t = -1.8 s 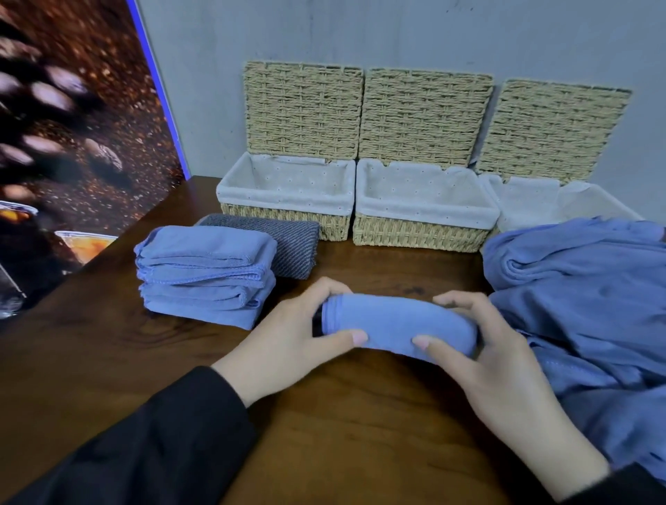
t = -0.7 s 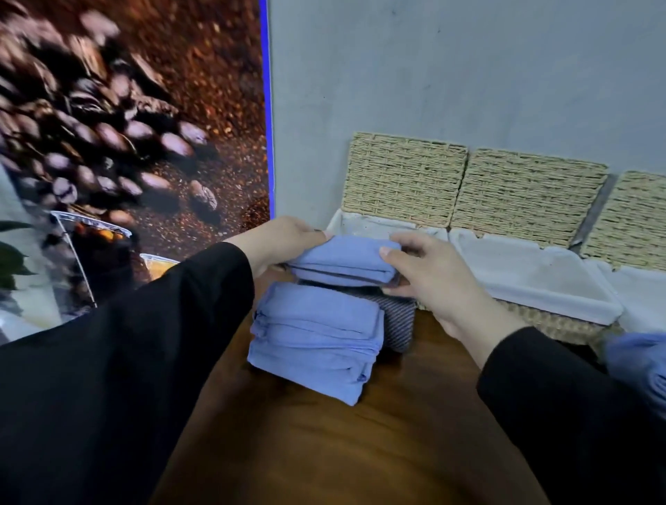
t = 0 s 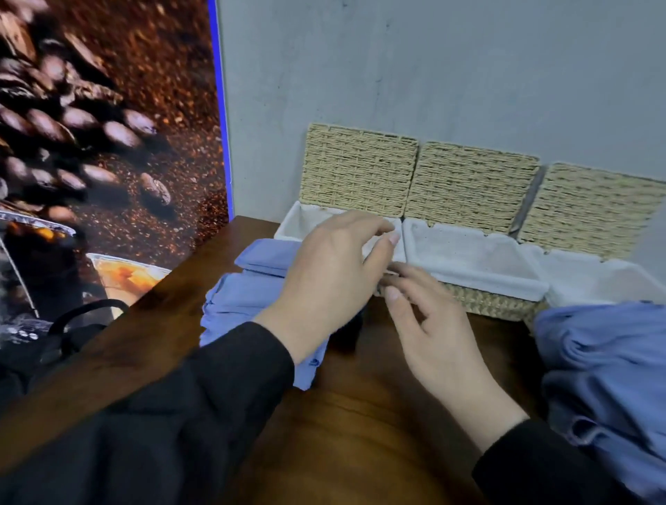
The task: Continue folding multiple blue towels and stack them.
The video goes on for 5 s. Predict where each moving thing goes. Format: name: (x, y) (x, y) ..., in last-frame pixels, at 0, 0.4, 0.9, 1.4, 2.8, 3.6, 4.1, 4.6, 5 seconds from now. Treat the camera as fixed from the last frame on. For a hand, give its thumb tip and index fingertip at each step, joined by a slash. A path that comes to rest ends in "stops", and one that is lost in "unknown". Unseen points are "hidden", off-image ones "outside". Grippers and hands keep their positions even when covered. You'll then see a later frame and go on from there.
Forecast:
blue Yoga Fitness towel: (635, 458) (635, 458) outside outside (470, 391) (505, 395) (524, 401) (519, 409) (522, 418)
left hand: (391, 231)/(393, 232) (514, 375)/(509, 344) outside/(656, 486) (647, 341)/(614, 359) (440, 344)/(440, 349) (528, 412)/(533, 353) (530, 394)/(533, 368) (490, 366)/(510, 405) (506, 362)/(517, 380)
right hand: (391, 287)/(374, 279) (578, 418)/(550, 394) outside outside (505, 423)/(507, 350) (552, 369)/(540, 396) (557, 369)/(564, 410) (509, 409)/(516, 390) (516, 391)/(534, 403)

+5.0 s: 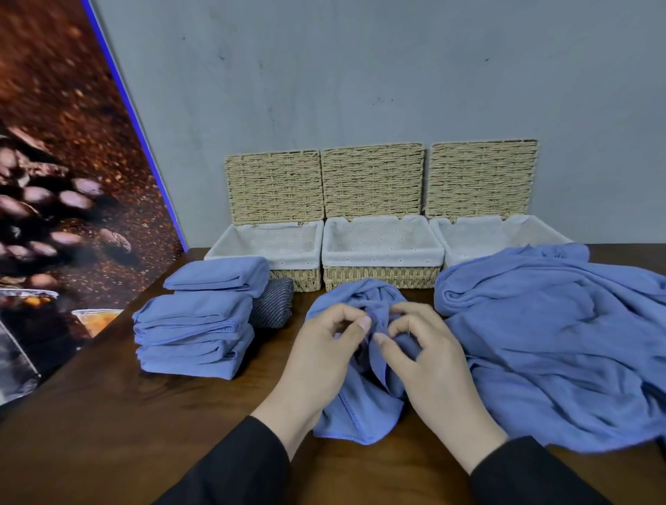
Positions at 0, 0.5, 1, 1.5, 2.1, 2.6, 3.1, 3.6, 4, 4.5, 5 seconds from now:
blue Yoga Fitness towel: (364, 356) (370, 312) (368, 279) (388, 290) (378, 302) (369, 328) (354, 286) (361, 320) (343, 317) (354, 317) (357, 310)
left hand: (366, 318)/(374, 329) (321, 276)/(305, 283) (244, 200)/(264, 195) (215, 148)/(227, 172) (305, 175)/(303, 168) (347, 352)/(350, 346) (331, 208)/(326, 225) (358, 339)/(347, 346) (318, 300)/(311, 322) (330, 309)/(321, 309) (354, 346)/(360, 343)
right hand: (377, 339)/(388, 345) (446, 239)/(442, 238) (502, 195)/(488, 204) (613, 88)/(582, 163) (441, 193)/(452, 179) (390, 368)/(403, 369) (407, 223)/(411, 225) (368, 351)/(368, 332) (334, 395)/(348, 390) (365, 345)/(369, 351) (375, 328)/(367, 317)

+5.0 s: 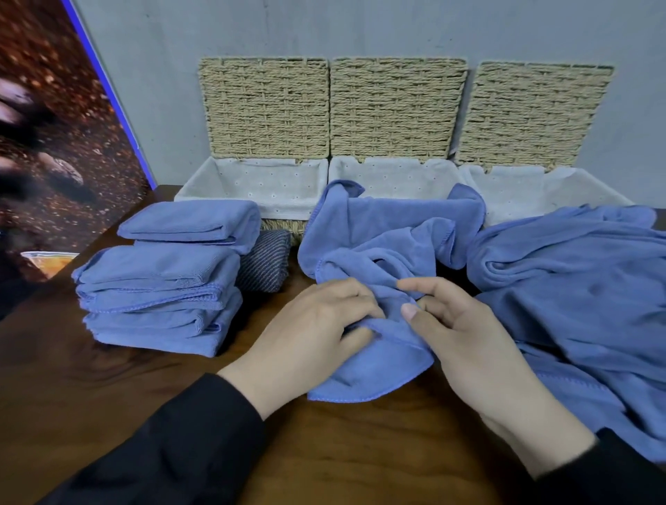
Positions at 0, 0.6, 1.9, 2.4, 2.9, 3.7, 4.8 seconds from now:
blue Yoga Fitness towel: (380, 279) (397, 264) (398, 265) (381, 384) (378, 371) (397, 321) (378, 360)
left hand: (376, 325)/(380, 319) (381, 224)/(343, 273) (203, 205)/(242, 200) (241, 446)/(262, 441) (347, 328)/(342, 332) (321, 249)/(329, 236) (276, 212)/(286, 240)
right hand: (404, 303)/(395, 290) (387, 321)/(395, 304) (594, 300)/(555, 313) outside (428, 367)/(430, 373) (363, 175)/(364, 186) (406, 274)/(451, 291)

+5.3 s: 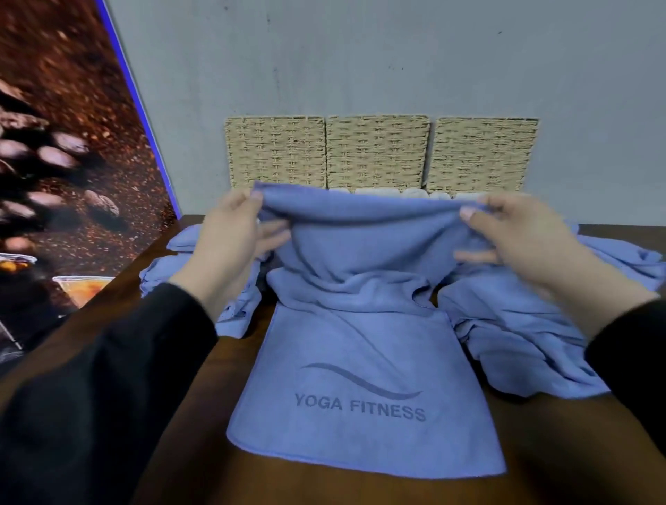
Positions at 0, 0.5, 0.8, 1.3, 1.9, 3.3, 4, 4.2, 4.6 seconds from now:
blue Yoga Fitness towel: (364, 312) (360, 355) (355, 357) (358, 370) (333, 358) (278, 322) (367, 282) (394, 315) (346, 365)
left hand: (260, 192)/(270, 204) (259, 335)/(265, 354) (247, 334)/(252, 349) (245, 393)/(218, 429) (328, 411)/(344, 391) (142, 244)/(165, 241) (123, 186)/(148, 184) (119, 183)/(144, 180) (222, 228)/(218, 193)
right hand: (463, 205)/(470, 226) (432, 389)/(428, 394) (452, 371)/(448, 377) (479, 472)/(463, 445) (380, 441)/(373, 430) (438, 388)/(495, 380) (622, 177)/(589, 193) (650, 149)/outside (471, 229)/(469, 198)

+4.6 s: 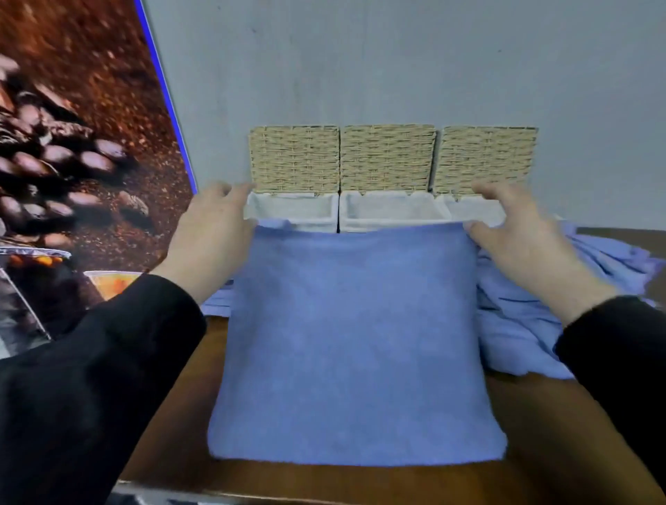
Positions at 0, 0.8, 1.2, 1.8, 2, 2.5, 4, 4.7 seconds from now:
blue Yoga Fitness towel: (357, 344) (355, 358) (353, 341) (368, 355) (365, 366) (351, 362) (351, 362) (372, 328)
left hand: (251, 221)/(248, 192) (377, 418)/(366, 400) (306, 409)/(322, 390) (245, 351)/(240, 384) (233, 351)/(224, 389) (259, 331)/(256, 307) (341, 391)/(354, 350) (337, 366)/(335, 375)
right hand: (469, 223)/(467, 197) (388, 473)/(388, 436) (432, 409)/(419, 396) (473, 336)/(468, 325) (461, 315)/(463, 309) (405, 315)/(399, 299) (414, 383)/(396, 376) (410, 363)/(421, 381)

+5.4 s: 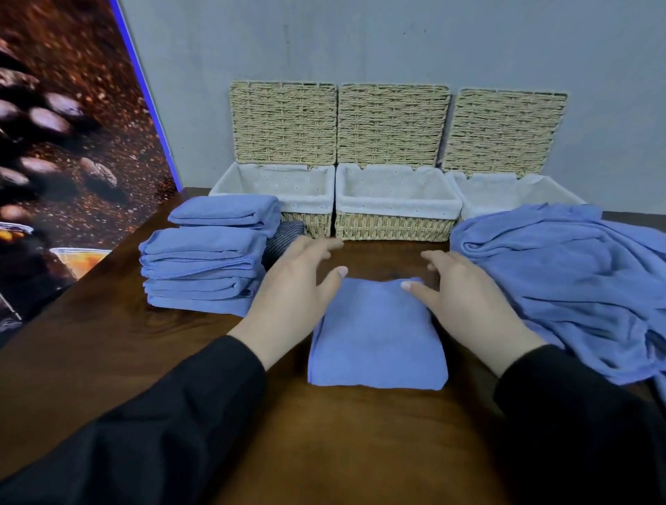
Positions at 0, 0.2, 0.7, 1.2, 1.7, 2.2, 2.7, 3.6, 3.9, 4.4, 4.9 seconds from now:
blue Yoga Fitness towel: (377, 333) (377, 333) (377, 333) (374, 334) (367, 336) (371, 343) (346, 332) (176, 333) (185, 331) stops
left hand: (343, 268)/(341, 242) (369, 319)/(377, 291) (352, 340)/(357, 307) (345, 350)/(341, 345) (340, 303)/(341, 277) (358, 377)/(362, 304) (301, 302)/(301, 287) (135, 327)/(152, 335) (156, 315)/(168, 329) (441, 297)/(441, 276) (562, 304)/(554, 248)
right hand: (408, 281)/(423, 259) (385, 322)/(372, 292) (404, 371)/(386, 340) (397, 384)/(399, 349) (412, 324)/(390, 314) (384, 379)/(375, 315) (373, 306)/(375, 288) (158, 380)/(166, 338) (183, 364)/(191, 326) (475, 313)/(477, 291) (572, 291)/(557, 268)

